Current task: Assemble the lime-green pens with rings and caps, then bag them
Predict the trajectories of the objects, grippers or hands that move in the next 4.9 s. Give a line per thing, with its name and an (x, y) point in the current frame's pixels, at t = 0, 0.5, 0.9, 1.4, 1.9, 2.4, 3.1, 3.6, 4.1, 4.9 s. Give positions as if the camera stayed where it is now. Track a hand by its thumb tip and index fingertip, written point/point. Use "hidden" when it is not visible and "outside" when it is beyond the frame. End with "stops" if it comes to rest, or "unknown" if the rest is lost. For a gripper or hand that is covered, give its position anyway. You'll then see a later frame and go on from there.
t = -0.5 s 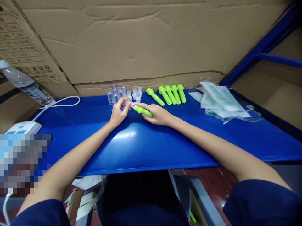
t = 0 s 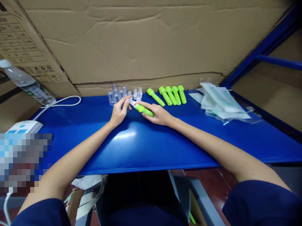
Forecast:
lime-green pen body: (145, 111) (146, 111) (146, 110) (162, 98) (160, 102) (158, 102) (159, 100) stops
lime-green pen body: (156, 97) (156, 97) (156, 97) (156, 97) (156, 97) (156, 97) (152, 100) (154, 110) (154, 112) (155, 114)
white translucent pen tip: (134, 104) (134, 103) (135, 103) (157, 83) (156, 91) (154, 91) (152, 91) stops
white translucent pen tip: (139, 97) (139, 97) (139, 97) (139, 97) (139, 97) (139, 97) (139, 97) (139, 97) (140, 98) (137, 105)
left hand: (130, 100)/(134, 97) (132, 102)/(129, 98) (132, 102)/(130, 98) (134, 103)/(138, 100) (132, 103)/(137, 105) (132, 104)/(137, 106) (133, 104)/(137, 107) (137, 109)/(140, 110) (140, 103)/(143, 96) (135, 108)/(135, 106)
right hand: (143, 114)/(136, 103) (143, 114)/(137, 101) (144, 114)/(138, 102) (159, 96)/(160, 85) (158, 96)/(159, 91) (158, 97)/(159, 92) (147, 96)/(149, 90) (148, 104)/(150, 97) (149, 105)/(150, 98) (147, 108)/(149, 100)

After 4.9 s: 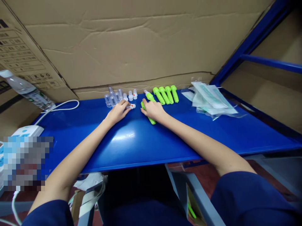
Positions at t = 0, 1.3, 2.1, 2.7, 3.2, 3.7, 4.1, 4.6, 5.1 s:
lime-green pen body: (149, 114) (140, 108) (140, 117) (140, 116) (150, 112) (147, 107) (144, 105) (144, 103) (144, 102)
white translucent pen tip: (132, 106) (129, 107) (128, 106) (133, 101) (142, 99) (143, 94) (142, 93) stops
left hand: (130, 109)/(130, 107) (129, 108)/(127, 105) (129, 108)/(125, 99) (125, 102)/(122, 100) (123, 102)/(123, 101) (125, 104)/(126, 104) stops
right hand: (141, 108)/(143, 101) (138, 111)/(134, 103) (133, 115)/(129, 107) (136, 110)/(133, 102) (144, 106)/(142, 101) (144, 101)/(143, 96) (141, 98)/(142, 94) (141, 97)/(142, 93) (158, 90)/(157, 87)

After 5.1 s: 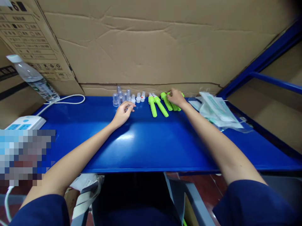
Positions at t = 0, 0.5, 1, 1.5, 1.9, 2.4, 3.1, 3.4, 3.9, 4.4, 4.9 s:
lime-green pen body: (167, 102) (164, 101) (168, 100) (186, 111) (195, 108) (205, 105) (194, 109) (168, 111) (162, 114) stops
white translucent pen tip: (143, 97) (143, 97) (143, 97) (143, 97) (143, 97) (144, 97) (147, 98) (137, 102) (140, 106) (140, 107) (141, 109)
left hand: (133, 105)/(135, 107) (133, 106)/(136, 108) (134, 107)/(136, 108) (135, 104)/(135, 106) (137, 98)/(140, 93) (143, 95)/(144, 93) (147, 96)/(143, 95) (135, 98)/(133, 98) (137, 103)/(136, 102) (138, 107)/(138, 105) (141, 110)/(140, 106)
right hand: (167, 95)/(166, 92) (161, 97)/(164, 93) (161, 94)/(166, 88) (161, 100)/(162, 94) (162, 100)/(164, 93) (163, 100)/(163, 92) (158, 103)/(158, 94) (149, 112)/(147, 99) (147, 114)/(145, 101) (148, 115)/(145, 104) (148, 116)/(143, 105)

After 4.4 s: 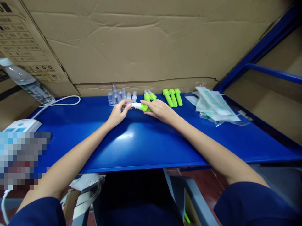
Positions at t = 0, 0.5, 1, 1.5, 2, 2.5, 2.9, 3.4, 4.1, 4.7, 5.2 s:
lime-green pen body: (149, 109) (150, 110) (152, 115) (150, 116) (151, 115) (150, 115) (153, 120) (151, 119) (165, 106) (161, 103) (162, 99)
white translucent pen tip: (135, 105) (136, 107) (134, 108) (133, 108) (134, 105) (135, 105) (135, 105) (137, 104) (160, 93) (157, 92) (157, 93)
left hand: (132, 105)/(133, 103) (136, 108)/(135, 105) (141, 111)/(138, 107) (140, 112)/(139, 109) (141, 112)/(142, 107) (139, 109)/(141, 106) (141, 111)/(139, 109) (140, 109)/(138, 107) (134, 106)/(138, 108) (133, 106)/(138, 108) (137, 110)/(139, 110)
right hand: (144, 112)/(140, 102) (144, 114)/(138, 103) (142, 116)/(136, 107) (142, 117)/(135, 107) (143, 114)/(135, 106) (143, 114)/(137, 105) (140, 116)/(135, 105) (141, 113)/(136, 102) (162, 100)/(161, 93) (159, 96)/(159, 91) (168, 99)/(166, 96)

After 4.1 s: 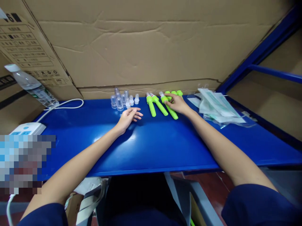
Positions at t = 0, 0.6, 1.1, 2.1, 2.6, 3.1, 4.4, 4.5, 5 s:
lime-green pen body: (169, 108) (166, 106) (164, 102) stops
lime-green pen body: (169, 94) (169, 94) (171, 101) (175, 102) (149, 106) (149, 107) (148, 110) stops
white translucent pen tip: (137, 99) (137, 99) (137, 99) (144, 99) (135, 101) (136, 106) stops
left hand: (137, 108)/(140, 110) (136, 108)/(140, 111) (140, 112)/(142, 112) (143, 96)/(141, 96) (131, 95)/(128, 100) (138, 104)/(136, 105) (139, 104)/(138, 103) (139, 104)/(138, 100) (144, 111)/(143, 105)
right hand: (165, 102)/(163, 95) (161, 98)/(161, 93) (171, 101)/(168, 98) (171, 99)/(174, 91) (150, 108)/(146, 95) (150, 110)/(146, 99) (148, 113)/(142, 104) (148, 113)/(141, 104) (149, 113)/(138, 104)

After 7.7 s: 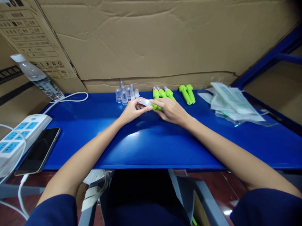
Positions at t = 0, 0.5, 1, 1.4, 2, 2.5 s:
lime-green pen body: (158, 107) (159, 109) (159, 109) (159, 110) (182, 94) (183, 101)
white translucent pen tip: (144, 102) (146, 101) (146, 101) (145, 101) (175, 76) (173, 89)
left hand: (154, 109)/(149, 104) (155, 109)/(150, 106) (154, 109)/(149, 107) (154, 108)/(149, 106) (151, 108)/(148, 102) (149, 105)/(147, 106)
right hand: (155, 110)/(147, 100) (155, 111)/(148, 100) (155, 112)/(152, 96) (155, 112)/(145, 102) (174, 93)/(176, 79) (173, 96)/(176, 89)

